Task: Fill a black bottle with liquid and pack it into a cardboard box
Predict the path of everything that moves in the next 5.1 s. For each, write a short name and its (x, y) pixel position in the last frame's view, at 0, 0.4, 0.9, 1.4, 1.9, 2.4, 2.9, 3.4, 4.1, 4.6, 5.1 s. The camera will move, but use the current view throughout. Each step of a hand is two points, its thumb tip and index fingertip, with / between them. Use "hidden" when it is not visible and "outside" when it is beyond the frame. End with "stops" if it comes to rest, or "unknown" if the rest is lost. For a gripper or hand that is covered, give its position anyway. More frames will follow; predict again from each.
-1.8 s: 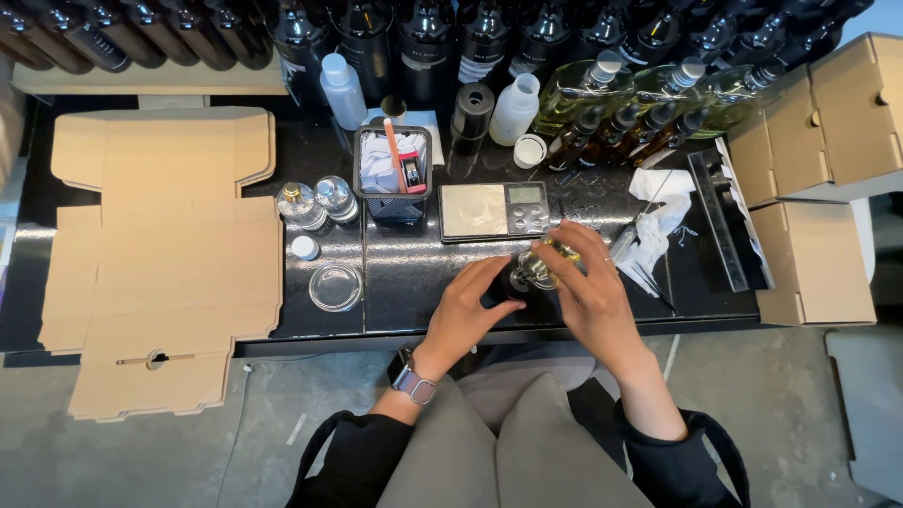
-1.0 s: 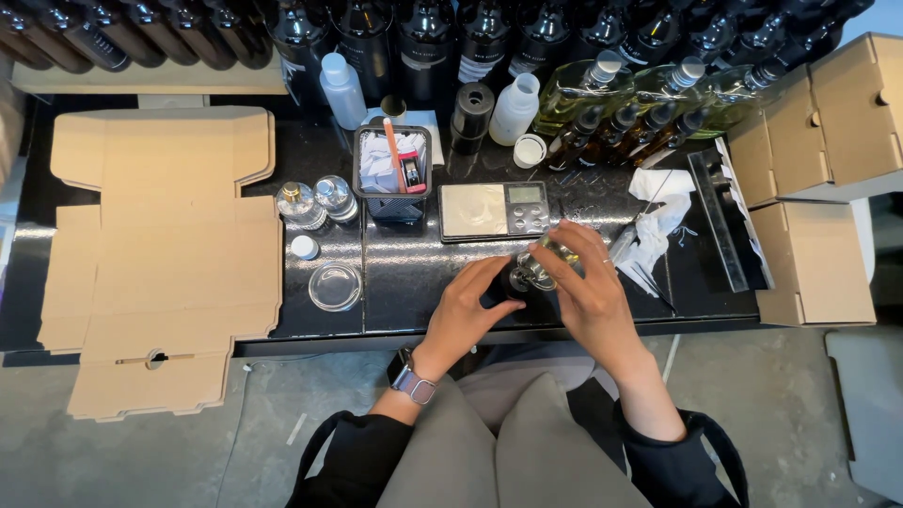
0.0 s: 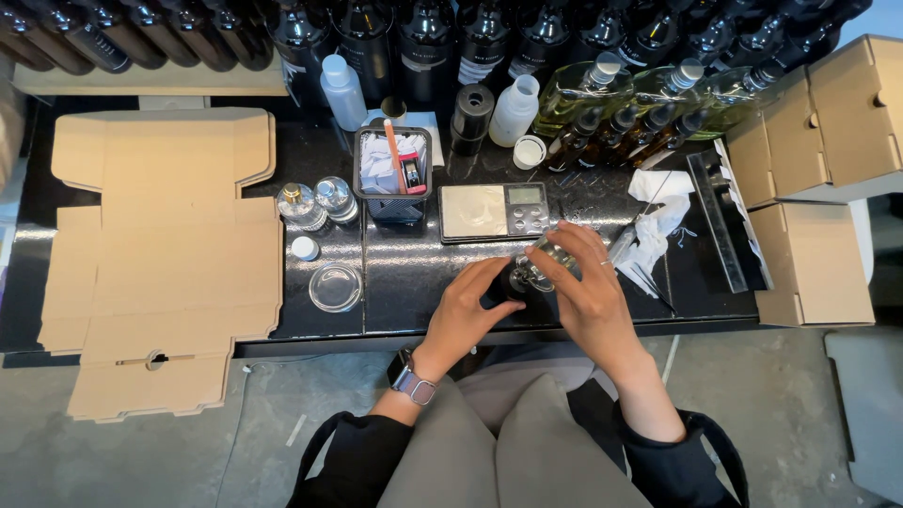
small glass beaker: (546, 262) (544, 264) (544, 264) (544, 262) (544, 260) (541, 260) (538, 259) (538, 260) (543, 266) (632, 208) (607, 218)
right hand: (557, 267)/(526, 250) (554, 269)/(522, 250) (554, 267)/(522, 252) (556, 268)/(521, 253) (551, 268)/(519, 256) (556, 268)/(515, 259) (560, 270)/(510, 266) (556, 274)/(511, 272) (552, 274)/(542, 242) (604, 225)/(653, 183) (583, 236)/(621, 191)

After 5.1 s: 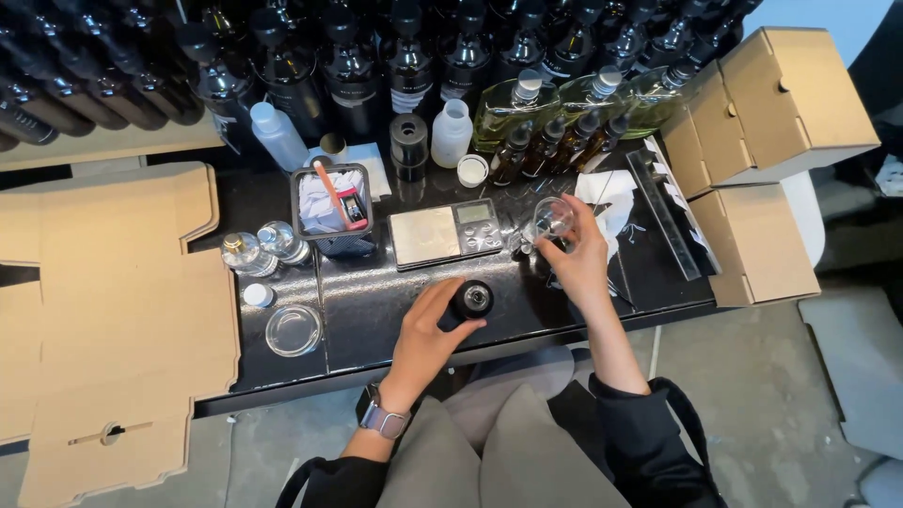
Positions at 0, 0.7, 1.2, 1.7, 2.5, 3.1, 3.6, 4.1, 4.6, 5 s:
spray pump with dip tube: (519, 251) (526, 251) (513, 290) (526, 287) (480, 291) (471, 296) (479, 289) stops
right hand: (535, 243)/(564, 195) (517, 257)/(532, 251) (517, 298)/(514, 280) (531, 293)/(522, 281) (475, 302)/(477, 287) (479, 303)/(465, 286) (463, 290)/(497, 294) (468, 300)/(478, 288) (467, 300)/(465, 283) (466, 293)/(469, 281)

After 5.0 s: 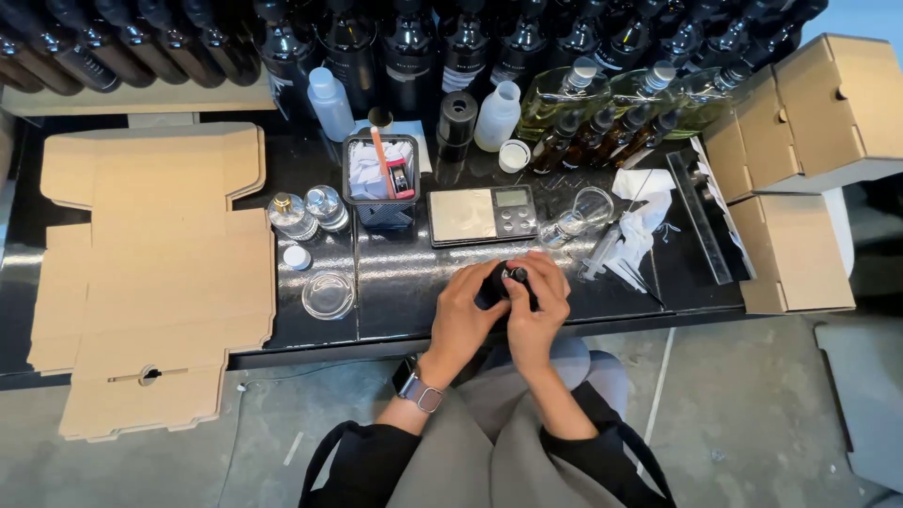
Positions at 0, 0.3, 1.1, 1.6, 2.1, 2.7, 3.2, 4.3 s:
small black bottle: (501, 282) (503, 293) (508, 285) (505, 284) (511, 284) (519, 286) (520, 285) (526, 282)
thin black tweezers: (642, 284) (642, 284) (642, 284) (642, 284) (642, 284) (661, 282) (687, 277) (672, 275)
left hand: (509, 301)/(498, 261) (510, 309)/(515, 263) (517, 298)/(513, 269) (519, 303)/(517, 259) (523, 300)/(512, 257) (525, 308)/(517, 266) (528, 306)/(517, 264) (660, 320)/(662, 274)
right hand: (505, 275)/(508, 264) (517, 298)/(496, 281) (494, 282)/(497, 271) (508, 280)/(501, 276) (517, 281)/(514, 258) (668, 286)/(662, 280) (694, 284)/(694, 278) (687, 286)/(682, 282)

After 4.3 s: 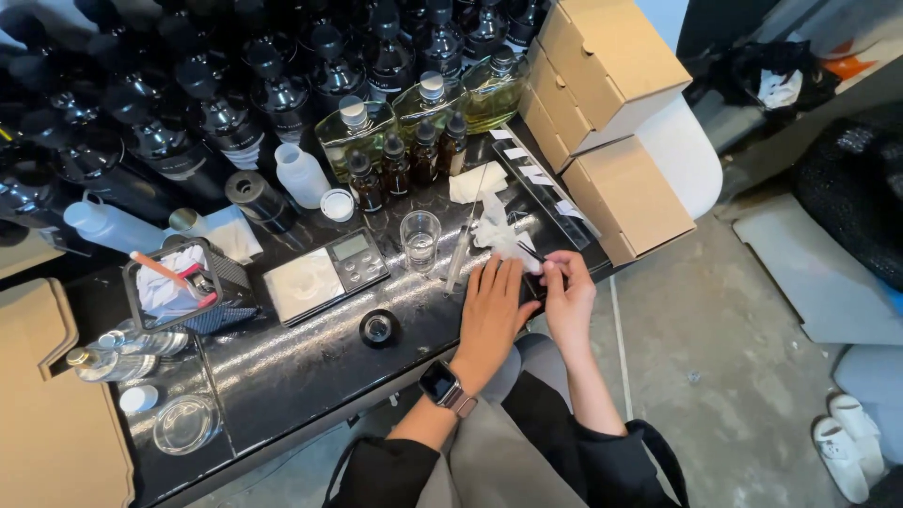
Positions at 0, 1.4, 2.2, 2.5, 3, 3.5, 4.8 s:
crumpled white tissue: (499, 237) (452, 284) (388, 300) (388, 312) (431, 312) (488, 258) (487, 256)
thin black tweezers: (536, 257) (535, 235) stops
left hand: (538, 305)/(519, 263) (416, 355)/(348, 325) (403, 341)/(370, 315) (398, 348)/(367, 315) (405, 345)/(363, 315) (408, 361)/(362, 312) (299, 333)/(259, 298)
right hand: (551, 262)/(545, 260) (448, 303)/(444, 294) (388, 307)/(382, 296) (383, 330)/(380, 314) (430, 322)/(426, 314) (479, 268)/(488, 251) (348, 305)/(313, 230)

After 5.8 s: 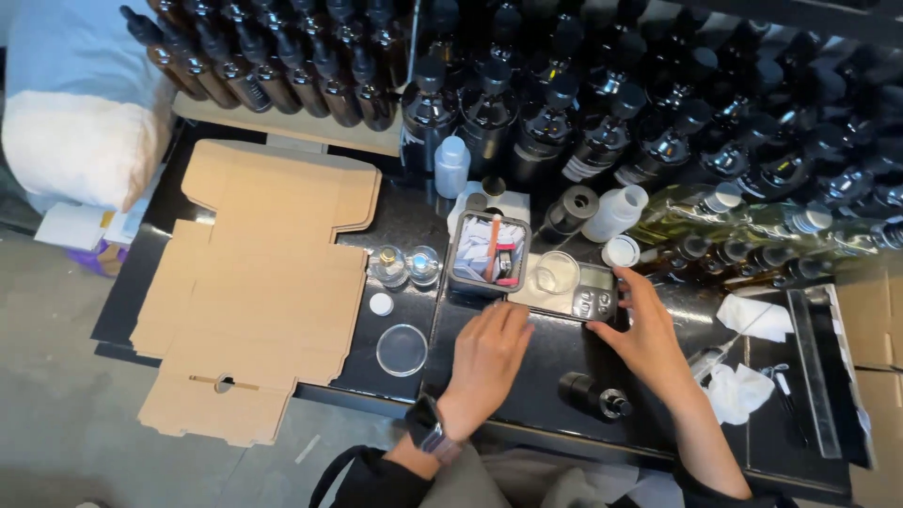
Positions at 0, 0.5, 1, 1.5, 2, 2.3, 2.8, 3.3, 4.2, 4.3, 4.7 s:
small black bottle: (597, 397) (597, 397) (597, 397) (597, 397) (597, 397) (597, 397) (593, 384) (585, 382) outside outside outside
black bottle cap: hidden (488, 217) (488, 217) (494, 208) (503, 206) (625, 181) (625, 371) (642, 397) outside outside outside
left hand: (533, 328)/(527, 316) (472, 381)/(469, 366) (474, 377)/(470, 374) (473, 384)/(473, 376) (460, 373)/(466, 363) (476, 378)/(477, 362) (610, 429)/(599, 367) (616, 430)/(607, 377) outside outside outside
right hand: (589, 327)/(616, 268) (626, 256)/(614, 244) (488, 215)/(466, 193) (501, 208)/(471, 191) (513, 221)/(506, 200) (641, 199)/(629, 155) (633, 389)/(627, 359) (639, 406)/(657, 377) outside outside outside

